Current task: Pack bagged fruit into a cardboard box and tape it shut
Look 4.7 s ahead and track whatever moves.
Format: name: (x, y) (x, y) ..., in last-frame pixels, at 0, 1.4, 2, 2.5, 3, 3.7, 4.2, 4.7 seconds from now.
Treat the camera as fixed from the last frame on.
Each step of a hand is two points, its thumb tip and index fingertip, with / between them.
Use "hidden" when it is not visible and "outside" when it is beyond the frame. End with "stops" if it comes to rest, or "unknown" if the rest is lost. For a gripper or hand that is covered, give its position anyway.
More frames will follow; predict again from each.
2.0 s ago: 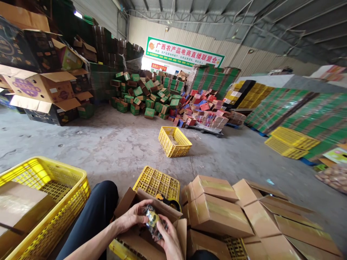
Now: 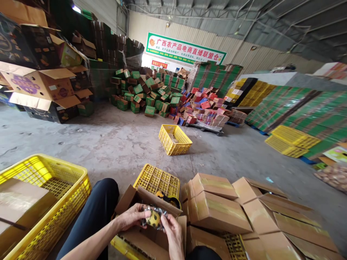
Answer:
left hand: (151, 213)/(156, 214) (149, 206)/(150, 202) (151, 214)/(156, 211) (150, 207)/(148, 216) (148, 205)/(152, 200) (149, 209)/(151, 207) (151, 218)/(155, 212) (150, 211)/(153, 209)
right hand: (162, 215)/(160, 216) (155, 223)/(157, 207) (159, 212)/(154, 221) (155, 224)/(161, 204) (154, 219)/(156, 213) (154, 224)/(155, 207) (161, 214)/(157, 220) unknown

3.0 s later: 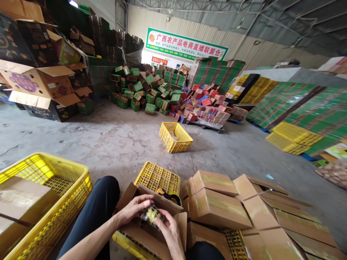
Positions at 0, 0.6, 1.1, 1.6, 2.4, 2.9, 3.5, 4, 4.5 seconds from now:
left hand: (149, 203)/(154, 198) (150, 207)/(152, 204) (152, 216)/(156, 209) (151, 209)/(154, 206) (150, 217)/(155, 203) (152, 211)/(151, 211) (151, 211)/(155, 202) (151, 212)/(152, 208) (150, 204)/(147, 210)
right hand: (155, 216)/(157, 210) (155, 221)/(156, 204) (162, 211)/(158, 217) unknown

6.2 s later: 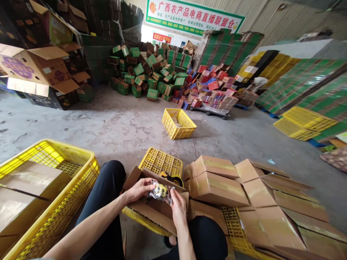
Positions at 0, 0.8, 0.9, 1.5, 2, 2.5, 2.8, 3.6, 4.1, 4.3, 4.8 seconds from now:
left hand: (156, 187)/(158, 185) (154, 186)/(158, 181) (154, 188)/(159, 178) (155, 186)/(157, 187) (156, 190)/(161, 184) (156, 190)/(158, 184) (156, 189)/(158, 181) (156, 185)/(158, 189) (155, 188)/(156, 186) (156, 190)/(159, 185) (157, 198)/(162, 190)
right hand: (172, 189)/(168, 187) (160, 196)/(161, 187) (161, 194)/(162, 187) (165, 192)/(161, 186) (168, 189)/(163, 189) (160, 196)/(164, 186) (160, 195)/(161, 188) (168, 190)/(163, 189) (161, 194)/(160, 187) (163, 194)/(163, 186) (164, 193)/(165, 186)

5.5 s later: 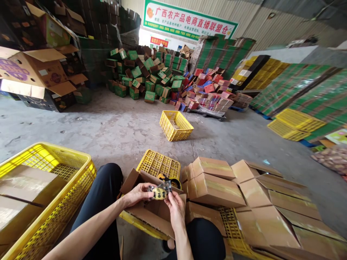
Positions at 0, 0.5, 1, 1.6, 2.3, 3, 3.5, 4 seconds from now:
yellow fruit in clear patterned plastic bag: (160, 192) (159, 191) (161, 188) (152, 190) (158, 196) (157, 196) (157, 197) (153, 196)
left hand: (153, 194)/(157, 187) (152, 187)/(155, 185) (152, 186)/(156, 190) (153, 193)/(156, 189) (154, 199)/(159, 189) (154, 189)/(157, 193) (154, 192)/(157, 195) (153, 186)/(154, 193)
right hand: (169, 192)/(167, 192) (167, 192)/(164, 190) (168, 193)/(165, 191) (158, 198)/(155, 193) (165, 194)/(165, 195) (165, 193)/(162, 193) (164, 193)/(163, 195) (156, 201)/(159, 190)

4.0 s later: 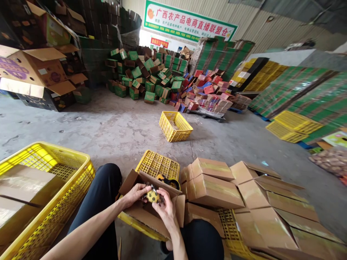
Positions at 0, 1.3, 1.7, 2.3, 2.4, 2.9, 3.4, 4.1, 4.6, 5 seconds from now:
left hand: (152, 187)/(153, 193) (151, 188)/(153, 189) (153, 192)/(154, 192) (152, 189)/(154, 191) (152, 187)/(154, 188) (152, 196)/(158, 190) (153, 199)/(155, 196) (153, 196)/(158, 191) (153, 190)/(156, 192) (153, 199)/(157, 195)
right hand: (155, 202)/(158, 191) (162, 194)/(158, 197) (162, 194)/(157, 202) (157, 199)/(159, 189) (157, 198)/(159, 191) (157, 198)/(157, 195) (155, 200)/(160, 185) (164, 193)/(161, 196) (161, 196)/(159, 193) (165, 194)/(162, 194)

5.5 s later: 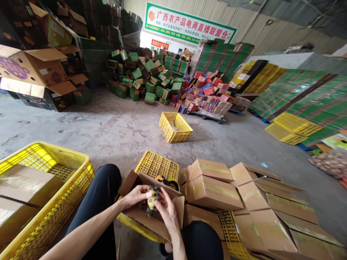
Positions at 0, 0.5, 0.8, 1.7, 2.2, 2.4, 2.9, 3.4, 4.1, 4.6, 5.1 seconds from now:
yellow fruit in clear patterned plastic bag: (152, 199) (156, 198) (154, 196) (156, 199) (155, 201) (155, 201) (157, 192) (150, 196) (156, 196) (154, 198) (156, 195)
right hand: (157, 200)/(160, 187) (158, 198)/(161, 190) (161, 195)/(161, 192) (165, 194)/(162, 195) (161, 195)/(159, 191) (159, 197)/(157, 193) (161, 196)/(162, 188) (161, 196)/(162, 188) (164, 194)/(163, 197) (161, 196)/(158, 195) (165, 194)/(161, 194)

